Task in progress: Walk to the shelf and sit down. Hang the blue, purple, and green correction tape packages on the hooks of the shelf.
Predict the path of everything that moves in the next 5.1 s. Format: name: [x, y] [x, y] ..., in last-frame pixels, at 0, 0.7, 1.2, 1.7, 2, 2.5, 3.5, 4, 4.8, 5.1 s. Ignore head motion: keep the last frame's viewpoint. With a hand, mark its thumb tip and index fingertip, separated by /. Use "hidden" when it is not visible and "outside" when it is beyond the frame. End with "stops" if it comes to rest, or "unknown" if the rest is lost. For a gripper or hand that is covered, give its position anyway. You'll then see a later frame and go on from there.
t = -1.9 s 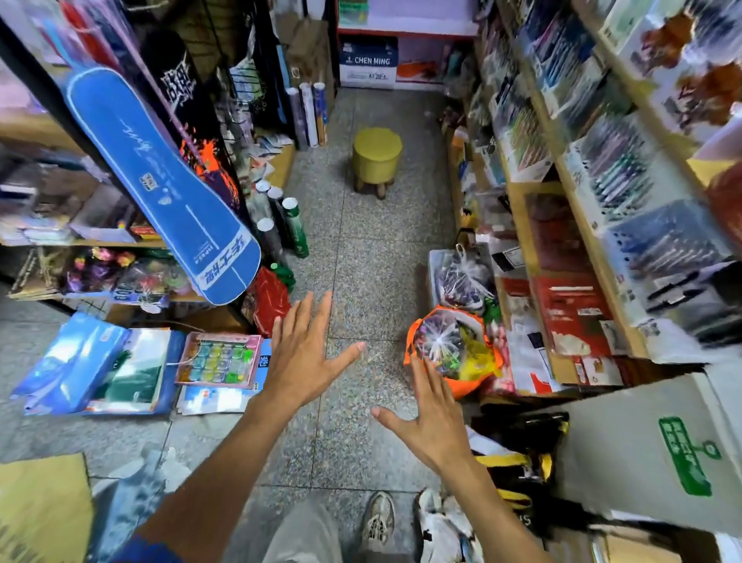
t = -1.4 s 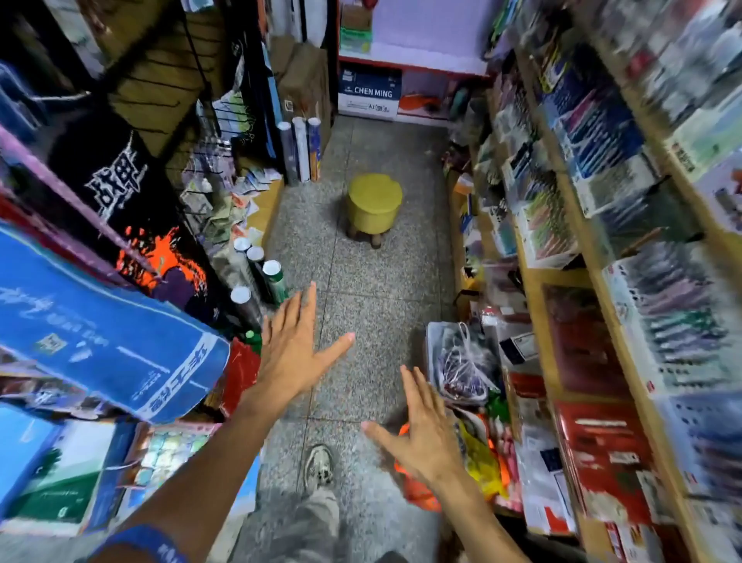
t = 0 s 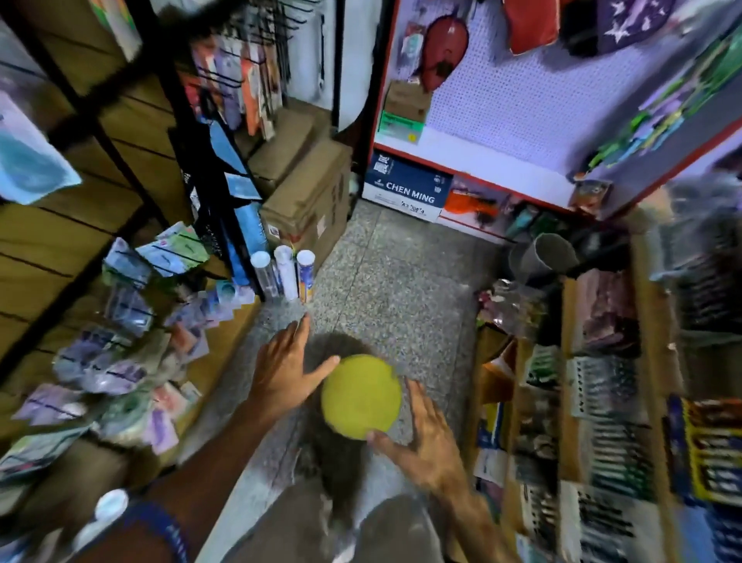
green correction tape package: hidden hidden hidden hidden [229, 294] [229, 294] [229, 294] [223, 295] [212, 313] [219, 337]
left hand: [338, 357]/[302, 312] [315, 252]/[264, 262] [197, 320]/[147, 345] [142, 336]/[100, 360] [178, 353]/[144, 366] [210, 356]/[180, 362] [228, 345]/[200, 350] [218, 340]/[195, 344] [222, 360]/[202, 364] [222, 348]/[220, 347]
right hand: [366, 436]/[408, 373] [363, 256]/[347, 230] [273, 294]/[255, 262] [225, 335]/[206, 303] [242, 350]/[221, 325] [253, 366]/[234, 344] [242, 343]/[231, 320] [229, 318]/[227, 293] [227, 325]/[214, 312] [237, 349]/[221, 337]

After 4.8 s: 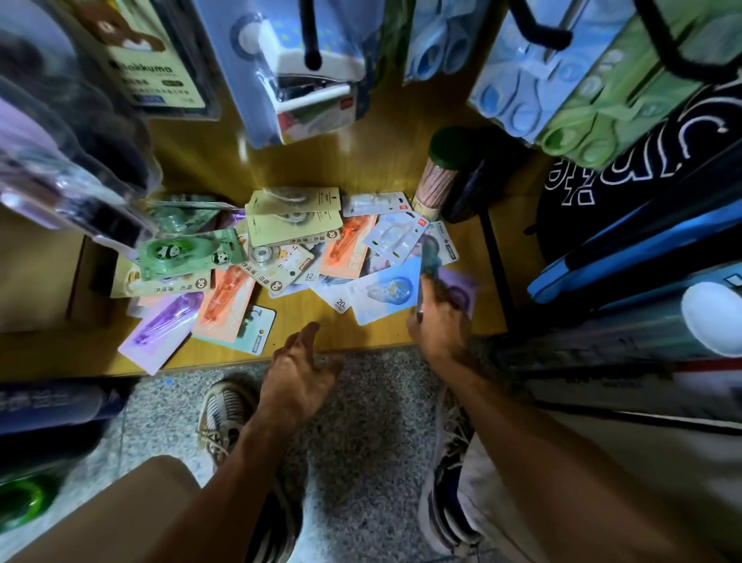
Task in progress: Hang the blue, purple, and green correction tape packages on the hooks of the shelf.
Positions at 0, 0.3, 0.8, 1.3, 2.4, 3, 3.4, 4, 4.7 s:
green correction tape package: [427, 269] [385, 319] [376, 328] [374, 328] [208, 353] [231, 343] [222, 331] hidden hidden
purple correction tape package: [457, 295] [457, 295] [414, 311] [419, 306] [273, 361] [293, 357] [297, 293] [338, 180] outside
blue correction tape package: [386, 291] [386, 291] [386, 291] [386, 291] [336, 333] [356, 344] [330, 344] hidden hidden
left hand: [340, 362]/[314, 322] [365, 346]/[366, 338] [374, 353]/[371, 336] [369, 345]/[374, 340] [260, 366]/[246, 364] [277, 361]/[262, 358] [295, 359]/[296, 351] unknown
right hand: [417, 315]/[428, 273] [381, 369]/[387, 319] [409, 367]/[403, 326] [412, 350]/[418, 311] [353, 356]/[340, 313] [366, 378]/[365, 327] [370, 364]/[321, 316] unknown

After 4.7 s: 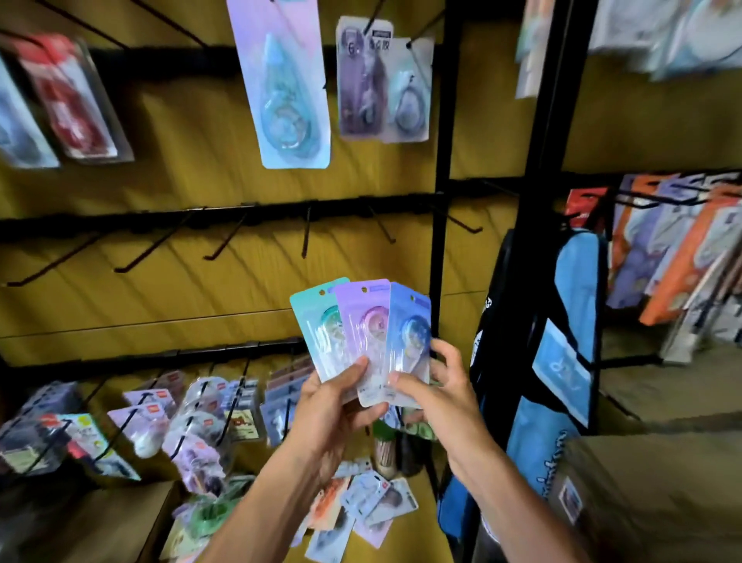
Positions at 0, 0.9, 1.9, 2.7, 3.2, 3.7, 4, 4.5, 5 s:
green correction tape package: [325, 329] [322, 310] [320, 305] [293, 298] [323, 316] [340, 314] [337, 313] [337, 306] [314, 301]
purple correction tape package: [366, 334] [375, 312] [374, 305] [336, 296] [371, 323] [458, 274] [459, 273] [434, 251] [419, 235]
blue correction tape package: [408, 342] [461, 267] [455, 271] [414, 232] [401, 217] stops
left hand: [369, 360]/[368, 350] [367, 339]/[361, 325] [364, 331]/[356, 319] [329, 326]/[326, 314] [358, 336]/[362, 329] [355, 319]/[357, 314] [350, 317]/[352, 314] [349, 315]/[352, 313] [317, 319]/[316, 312]
right hand: [389, 379]/[421, 336] [433, 291]/[481, 275] [428, 288]/[479, 275] [399, 262]/[435, 241] [380, 341]/[384, 334] [457, 297]/[454, 290] [460, 292]/[451, 296] [435, 283]/[438, 285] [412, 273]/[413, 286]

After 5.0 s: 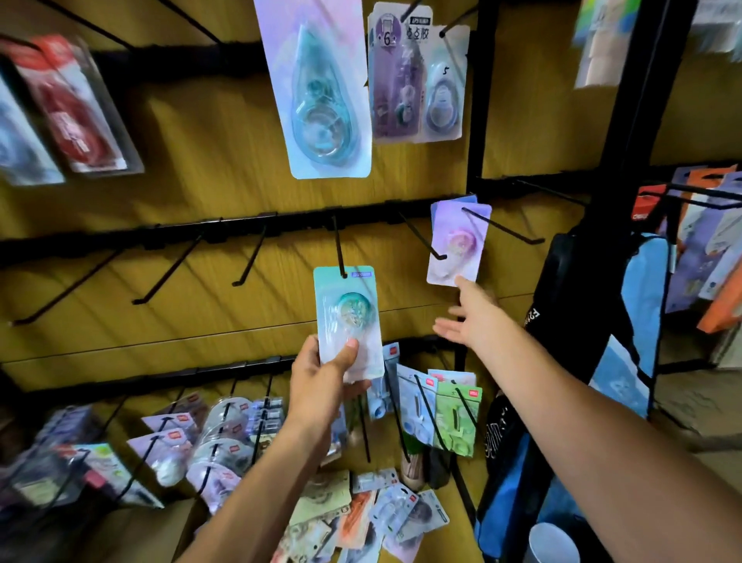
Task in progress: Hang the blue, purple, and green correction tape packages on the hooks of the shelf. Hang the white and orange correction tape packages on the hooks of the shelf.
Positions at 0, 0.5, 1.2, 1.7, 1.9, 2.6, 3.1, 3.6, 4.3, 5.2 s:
green correction tape package: [349, 322] [416, 332] [520, 302] [485, 267] [469, 250] [463, 239] stops
orange correction tape package: [355, 519] [355, 519] [355, 519] [355, 519] [355, 519] [355, 519] [355, 519] [355, 519] [355, 519] [359, 556]
beige correction tape package: hidden hidden hidden hidden hidden [304, 545] [304, 545] [304, 545] [309, 530] [313, 559]
left hand: [353, 342]/[350, 333] [397, 354]/[403, 353] [399, 379]/[367, 322] [392, 374]/[357, 319] [379, 370]/[345, 318] [339, 376]/[301, 332] [309, 476]/[266, 432] [321, 557]/[293, 535] [305, 552]/[303, 546] outside
right hand: [448, 283]/[447, 297] [433, 363]/[426, 368] [541, 340]/[527, 344] [497, 311]/[490, 314] [479, 289]/[471, 293] [451, 369]/[479, 327] outside/[394, 545] outside/[408, 551] [341, 538]/[346, 534] outside

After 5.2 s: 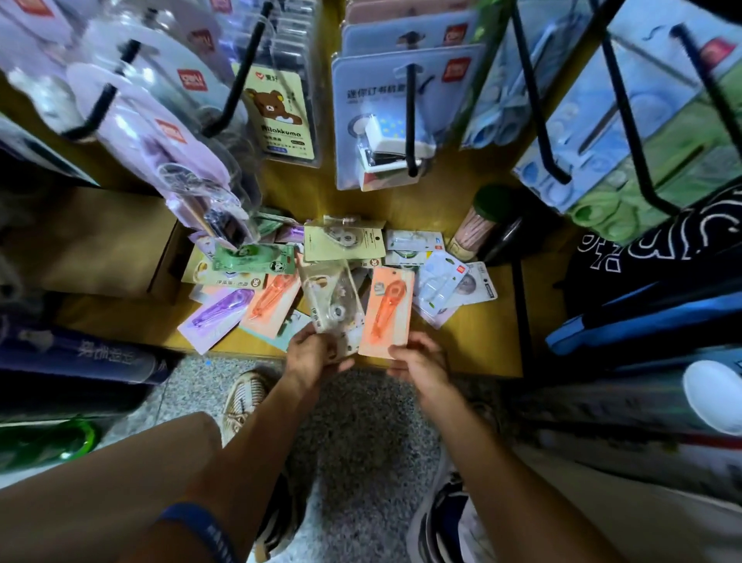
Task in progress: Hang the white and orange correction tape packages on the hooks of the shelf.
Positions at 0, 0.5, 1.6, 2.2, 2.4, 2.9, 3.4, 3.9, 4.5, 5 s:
white correction tape package: [439, 280] [434, 281] [455, 329] hidden hidden hidden hidden hidden hidden hidden
orange correction tape package: [387, 311] [370, 307] [388, 362] hidden hidden hidden hidden hidden hidden hidden
beige correction tape package: [333, 302] [330, 300] [314, 362] hidden hidden hidden hidden hidden hidden hidden
left hand: [344, 337]/[338, 328] [344, 334]/[336, 318] [339, 431]/[325, 389] unknown
right hand: [388, 353]/[396, 340] [412, 316]/[419, 313] [480, 400]/[474, 378] unknown

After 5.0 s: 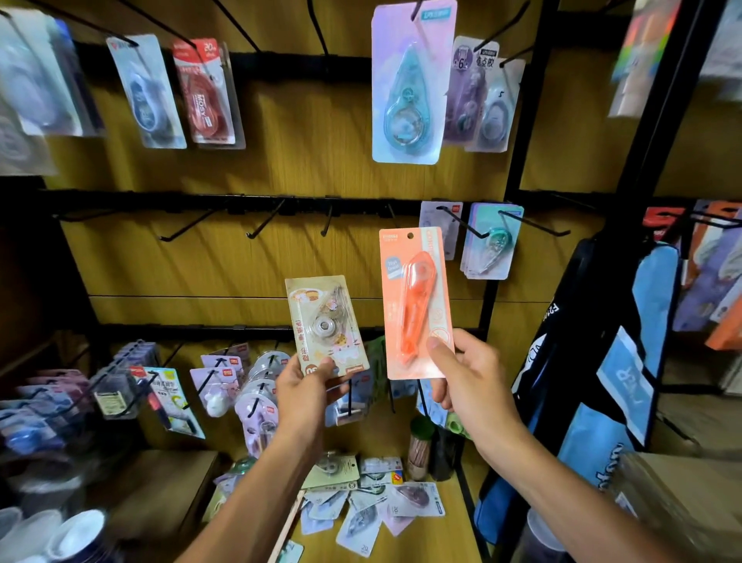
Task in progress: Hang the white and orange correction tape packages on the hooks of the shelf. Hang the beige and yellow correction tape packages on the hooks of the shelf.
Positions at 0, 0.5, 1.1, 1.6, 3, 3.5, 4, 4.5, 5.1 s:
orange correction tape package: [416, 303] [400, 262] [388, 245] [381, 239] [381, 239] [381, 239] [381, 239] hidden hidden
beige correction tape package: [327, 325] [318, 318] [309, 313] [329, 323] [329, 238] [330, 240] [330, 240] hidden hidden
left hand: [327, 361]/[326, 346] [319, 352]/[319, 339] [294, 339]/[291, 333] [303, 306]/[304, 297] [270, 322]/[258, 282] [269, 322]/[257, 282] [287, 445]/[271, 415] [305, 539]/[272, 516] [290, 526]/[270, 510]
right hand: [430, 340]/[417, 345] [421, 297]/[414, 282] [380, 305]/[384, 282] [361, 321]/[363, 331] [348, 264]/[346, 243] [359, 337]/[368, 290] [360, 561]/[366, 495] outside/[381, 545] [328, 491]/[325, 446]

